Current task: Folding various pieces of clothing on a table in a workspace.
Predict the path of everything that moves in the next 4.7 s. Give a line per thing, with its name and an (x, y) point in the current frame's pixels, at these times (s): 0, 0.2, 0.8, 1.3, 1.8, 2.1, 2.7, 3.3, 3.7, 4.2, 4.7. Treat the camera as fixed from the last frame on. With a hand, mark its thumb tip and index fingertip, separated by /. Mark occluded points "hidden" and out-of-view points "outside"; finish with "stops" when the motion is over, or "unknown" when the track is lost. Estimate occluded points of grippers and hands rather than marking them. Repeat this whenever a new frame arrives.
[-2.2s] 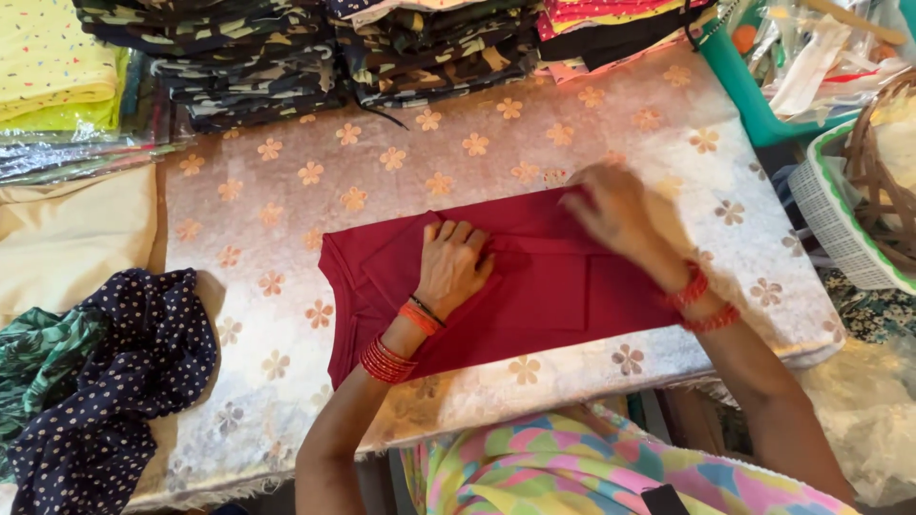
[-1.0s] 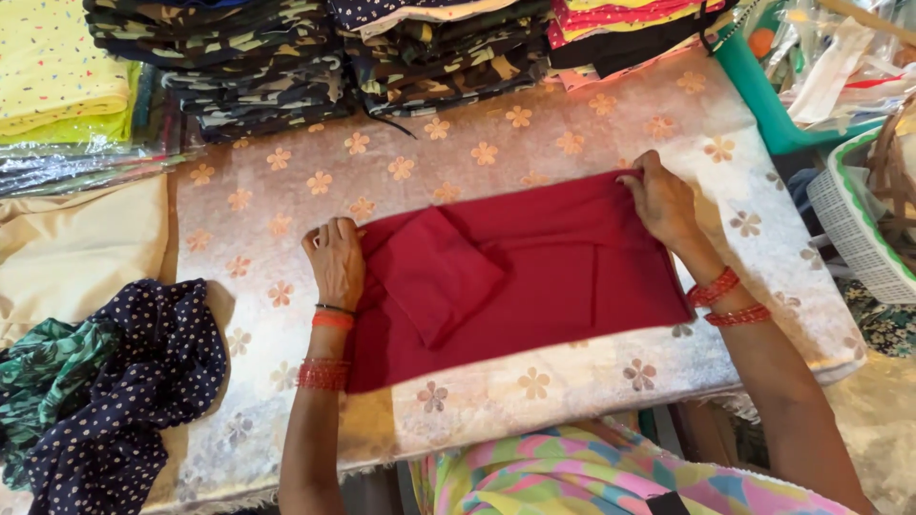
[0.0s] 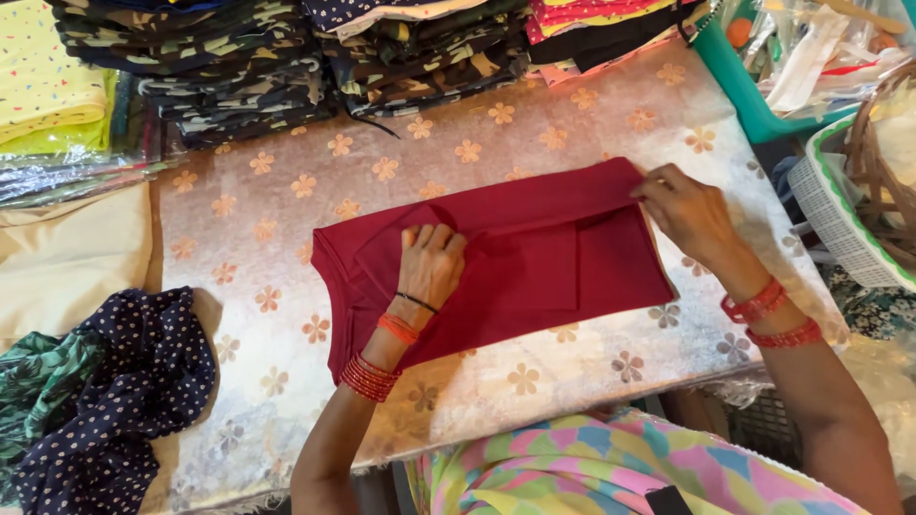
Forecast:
dark red T-shirt: (490, 267) (491, 265) (493, 268) (488, 266) (461, 274) (409, 276) (409, 278) (392, 286) stops
left hand: (461, 250)/(462, 245) (466, 259)/(464, 247) (504, 249)/(505, 205) (545, 255)/(518, 203) (456, 254)/(452, 223) (396, 266)/(434, 240) (413, 341)/(429, 327) (357, 272)/(348, 241) (380, 242)/(363, 210) (358, 252)/(333, 226) (394, 264)/(376, 226)
right hand: (639, 210)/(634, 201) (651, 225)/(636, 218) (578, 191)/(584, 147) (604, 215)/(644, 210) (550, 192)/(541, 175) (345, 227)/(354, 203) (334, 290)/(347, 243) (423, 327)/(401, 270) (441, 250)/(428, 223) (449, 189)/(452, 181) (427, 259)/(428, 210)

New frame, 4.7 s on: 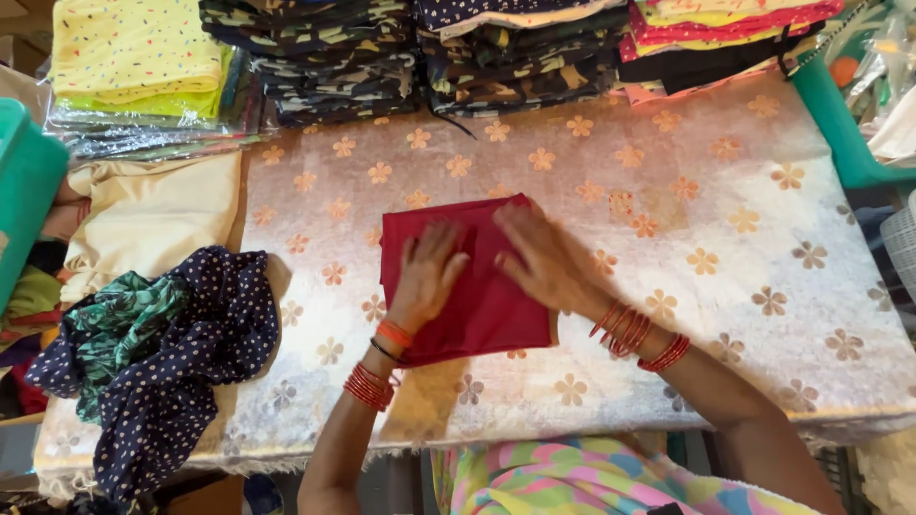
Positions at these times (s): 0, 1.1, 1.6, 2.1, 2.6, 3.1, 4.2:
dark red T-shirt: (467, 280) (504, 127) (534, 229) (532, 243) stops
left hand: (464, 261)/(451, 223) (417, 146)/(420, 129) (476, 290)/(484, 276) (505, 321)/(503, 276) (510, 207)/(501, 173) (482, 192)/(460, 162) (512, 254)/(485, 216)
right hand: (500, 262)/(507, 214) (563, 149)/(553, 112) (641, 273)/(621, 267) (575, 299)/(572, 240) (540, 204)/(548, 159) (554, 182)/(574, 144) (548, 257)/(557, 204)

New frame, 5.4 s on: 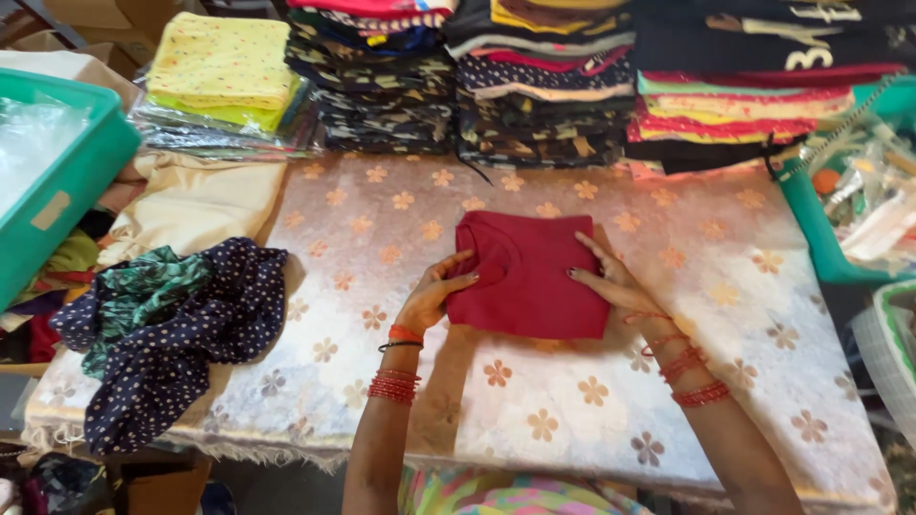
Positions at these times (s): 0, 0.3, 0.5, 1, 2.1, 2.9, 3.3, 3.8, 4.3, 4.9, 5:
dark red T-shirt: (525, 275) (473, 218) (382, 95) outside hidden hidden hidden hidden hidden hidden hidden
navy polka-dot garment: (193, 329) (193, 329) (193, 329) (193, 329) (205, 294) (457, 255) (493, 271) (574, 286) stops
green leaf-print garment: (145, 292) (145, 292) (145, 292) (145, 292) (145, 292) (145, 292) (279, 330) (325, 314) (215, 309) (233, 312) (191, 329)
left hand: (472, 278)/(472, 248) (407, 219)/(415, 183) (315, 108)/(320, 50) outside (178, 333)/(170, 307) (530, 272)/(558, 239) (321, 323)/(284, 284) (354, 360)/(349, 337) (149, 321)/(112, 317) (250, 312)/(243, 292) (200, 328)/(182, 314)
right hand: (569, 274)/(574, 234) (529, 204)/(525, 159) (457, 87)/(458, 28) outside (545, 277)/(531, 262) (553, 271)/(540, 250) (662, 260)/(642, 252) (747, 248)/(718, 258) (658, 298)/(669, 286) stops

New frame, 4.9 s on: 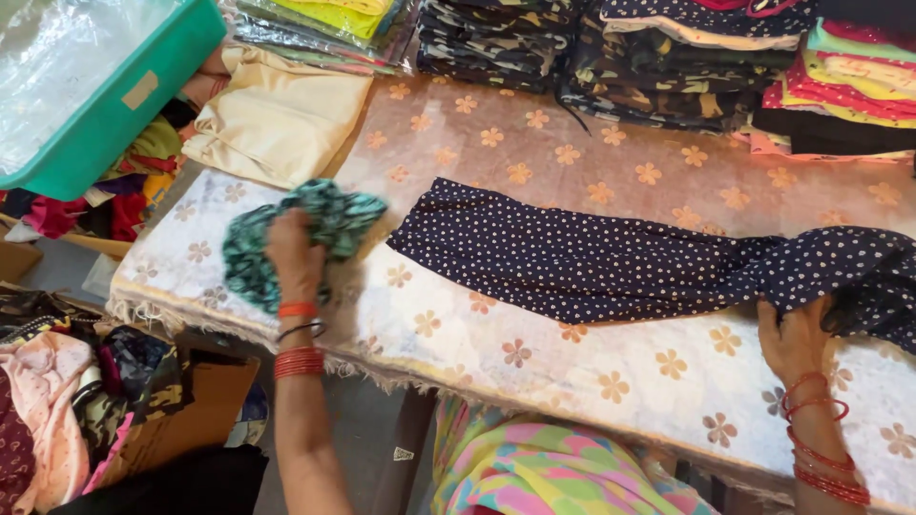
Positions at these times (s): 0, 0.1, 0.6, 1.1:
navy polka-dot garment: (666, 269) (665, 269) (658, 277) (647, 278)
green leaf-print garment: (298, 243) (255, 255) (185, 249) (208, 241)
left hand: (309, 243)/(304, 222) (259, 253)/(243, 236) (223, 250)/(197, 227) (366, 230)/(358, 202)
right hand: (760, 303)/(772, 291) (760, 303)/(771, 292) (759, 310)/(776, 294) (762, 302)/(800, 279)

